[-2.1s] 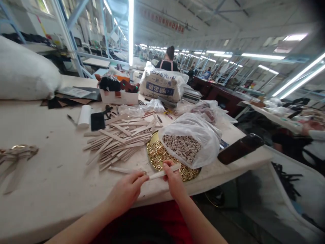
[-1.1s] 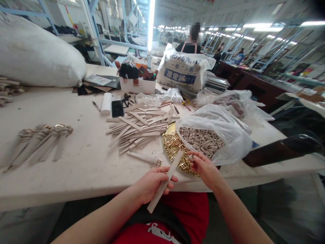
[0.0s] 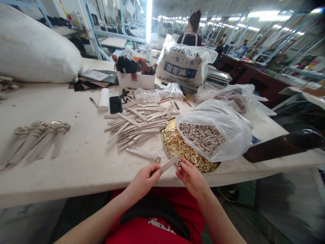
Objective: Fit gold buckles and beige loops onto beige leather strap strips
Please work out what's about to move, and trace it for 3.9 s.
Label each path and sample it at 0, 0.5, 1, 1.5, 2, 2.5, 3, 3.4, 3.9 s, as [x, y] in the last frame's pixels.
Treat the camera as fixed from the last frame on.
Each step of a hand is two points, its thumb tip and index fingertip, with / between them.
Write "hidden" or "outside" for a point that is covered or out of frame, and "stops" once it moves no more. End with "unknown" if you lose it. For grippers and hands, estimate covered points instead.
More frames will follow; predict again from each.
beige leather strap: [162, 169] [161, 173] [156, 181] [161, 178] [163, 176] [165, 170] [160, 162] [162, 159] [158, 160]
small beige loop: [178, 163] [179, 164] [174, 166] [173, 168] [167, 173] hidden hidden hidden hidden
gold metal buckle: hidden hidden hidden hidden hidden hidden hidden [167, 161] [163, 169]
left hand: [161, 172]/[164, 175] [161, 176]/[161, 181] [161, 180]/[161, 184] [165, 175]/[162, 185] [164, 174]/[163, 181] [163, 169]/[165, 164] [160, 165]/[160, 172] [166, 163]/[164, 165] [162, 166]/[161, 167]
right hand: [181, 163]/[179, 158] [179, 164]/[176, 159] [177, 166]/[174, 161] [174, 166]/[172, 165] [169, 172]/[168, 165] [167, 170]/[166, 168] [178, 147]/[178, 148] [167, 163]/[168, 165] [165, 173]/[166, 176]

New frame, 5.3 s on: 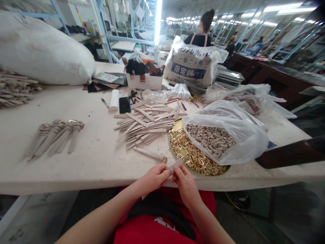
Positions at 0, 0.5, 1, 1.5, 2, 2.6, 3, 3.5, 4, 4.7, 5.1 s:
beige leather strap: [168, 171] [169, 173] [168, 174] [169, 175] [172, 173] [176, 169] [178, 166] [176, 168] [169, 169] [172, 164] [172, 166]
gold metal buckle: [172, 172] [168, 177] [169, 176] [169, 178] [170, 175] [171, 168] [173, 166] hidden hidden hidden hidden
left hand: [173, 170]/[169, 178] [170, 174]/[166, 181] [169, 175]/[165, 182] [168, 176]/[166, 183] [171, 175]/[169, 182] [177, 173]/[168, 176] [176, 170]/[170, 175] [175, 171]/[174, 169] [174, 170]/[169, 176] [175, 164]/[172, 173] [174, 167]/[171, 175]
right hand: [175, 167]/[174, 172] [170, 178]/[169, 170] [170, 176]/[170, 170] [171, 174]/[170, 173] [173, 174]/[173, 174] [177, 172]/[179, 175] [177, 168]/[181, 172] [184, 169]/[181, 170] [212, 142]/[212, 143] [179, 163]/[179, 162] [181, 164]/[177, 161]

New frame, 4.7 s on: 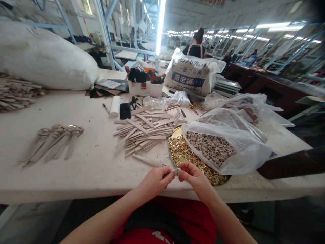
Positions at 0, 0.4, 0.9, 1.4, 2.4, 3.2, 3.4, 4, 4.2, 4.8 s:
beige leather strap: [172, 173] [172, 175] [169, 178] [168, 180] [166, 188] [168, 194] [167, 193] [160, 182] [158, 183] [157, 183]
small beige loop: hidden hidden hidden [164, 178] [167, 189] [168, 195] [167, 193] [161, 182] stops
gold metal buckle: hidden hidden hidden hidden [182, 184] [177, 192] [178, 191] [169, 181] stops
small beige loop: [178, 171] [177, 174] [176, 175] [173, 184] [171, 186] [171, 193] [170, 192] [166, 181] [162, 182] [162, 182]
left hand: [176, 173]/[172, 182] [174, 176]/[171, 184] [170, 181]/[174, 178] [169, 182]/[165, 178] [168, 191]/[169, 188] [172, 194]/[172, 193] [170, 194]/[168, 194] [160, 184]/[161, 184] [156, 186]/[157, 186] [158, 186]/[153, 193]
right hand: [179, 172]/[180, 171] [181, 173]/[177, 170] [177, 175]/[175, 173] [176, 178]/[173, 179] [173, 182]/[175, 182] [172, 191]/[171, 192] [173, 189]/[169, 188] [169, 179]/[165, 177] [165, 180]/[165, 179] [165, 178]/[163, 179]

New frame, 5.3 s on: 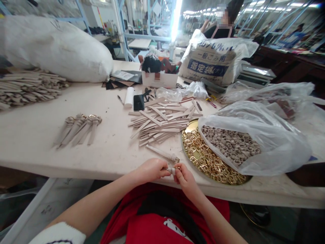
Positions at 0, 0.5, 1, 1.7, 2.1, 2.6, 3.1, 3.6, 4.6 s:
beige leather strap: [170, 171] [169, 169] [166, 167] [156, 159] [162, 157] [159, 158] stops
beige leather strap: hidden hidden hidden [148, 119] [163, 128] [175, 181] [173, 180] [187, 167] [179, 172]
gold metal buckle: [178, 169] [178, 167] hidden hidden [175, 162] hidden hidden hidden hidden
small beige loop: [174, 171] [174, 170] hidden hidden [172, 161] hidden hidden hidden hidden
small beige loop: hidden hidden hidden hidden hidden hidden hidden [206, 161] [180, 171]
left hand: [168, 173]/[163, 176] [167, 170]/[165, 176] [166, 170]/[167, 174] [151, 119]/[151, 119] [160, 131]/[160, 132] [183, 170]/[184, 166] [183, 172]/[184, 167] [188, 168]/[190, 169] [185, 175]/[186, 165]
right hand: [176, 169]/[174, 171] [176, 166]/[174, 168] [169, 173]/[168, 165] [167, 166]/[167, 156] [172, 164]/[171, 154] [193, 160]/[191, 168] [228, 153]/[229, 154] [209, 162]/[207, 162] [185, 170]/[183, 173]

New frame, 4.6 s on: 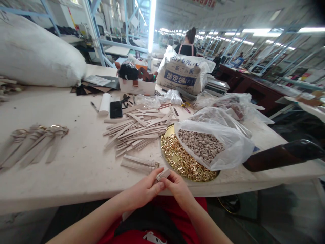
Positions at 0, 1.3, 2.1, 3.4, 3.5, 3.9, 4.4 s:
beige leather strap: [158, 179] [154, 170] [155, 173] [157, 179] stops
gold metal buckle: hidden [178, 149] [165, 168] [164, 174] [163, 176] [161, 177] [161, 184]
left hand: [163, 182]/[164, 171] [161, 172]/[161, 173] [164, 172]/[163, 173] [160, 179]/[159, 184] [160, 181]/[159, 186] stops
right hand: [163, 176]/[162, 179] [179, 150]/[178, 151] [165, 169]/[166, 168] [167, 174]/[168, 172] [166, 176]/[167, 174] [166, 175]/[167, 177] [165, 178]/[164, 181]

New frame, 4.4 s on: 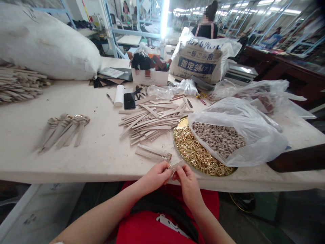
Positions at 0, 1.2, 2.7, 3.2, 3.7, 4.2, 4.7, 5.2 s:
beige leather strap: [171, 169] [176, 164] [173, 164] [172, 171] [170, 174] [169, 179] [170, 177] [168, 167]
small beige loop: hidden hidden hidden [168, 169] [168, 174] [169, 179] [170, 179] hidden
gold metal buckle: [173, 173] hidden hidden hidden hidden [184, 177] [182, 180] hidden
small beige loop: hidden [211, 142] [174, 164] [175, 173] [174, 172] [172, 179] [173, 178] hidden
left hand: [173, 170]/[171, 176] [180, 164]/[176, 169] [171, 168]/[173, 161] [172, 173]/[170, 169] [172, 179]/[169, 175] [172, 182]/[171, 181] [172, 183]/[173, 175] [171, 172]/[172, 153]
right hand: [178, 167]/[176, 170] [212, 142]/[210, 140] [179, 164]/[177, 166] [176, 171]/[172, 172] [179, 167]/[181, 171] [175, 175]/[174, 177] [174, 177]/[169, 171] unknown

